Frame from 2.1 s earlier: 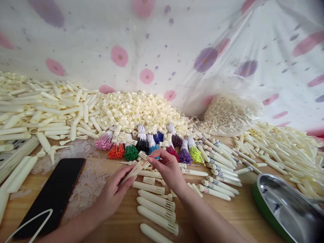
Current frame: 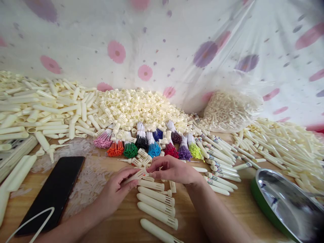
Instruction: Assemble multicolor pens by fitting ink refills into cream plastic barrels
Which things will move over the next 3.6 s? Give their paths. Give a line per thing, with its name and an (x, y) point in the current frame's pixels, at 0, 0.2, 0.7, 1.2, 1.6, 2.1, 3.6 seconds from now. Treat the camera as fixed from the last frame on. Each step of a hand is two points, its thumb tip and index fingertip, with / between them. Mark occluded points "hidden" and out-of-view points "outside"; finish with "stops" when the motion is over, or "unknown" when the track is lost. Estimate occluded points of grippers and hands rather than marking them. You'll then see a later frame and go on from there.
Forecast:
cream plastic pen barrel: (133, 178) (131, 173) (119, 171) (119, 169) (120, 168) (120, 168) (134, 167)
left hand: (137, 179)/(140, 170) (135, 174)/(137, 165) (124, 161)/(122, 159) (123, 158)/(121, 156) (122, 158)/(122, 155) (124, 158)/(123, 154) (134, 173)/(137, 162)
right hand: (150, 176)/(145, 176) (148, 166)/(144, 167) (130, 150)/(125, 151) (127, 149)/(125, 149) (127, 149)/(128, 150) (129, 152)/(129, 152) (152, 149)/(156, 149)

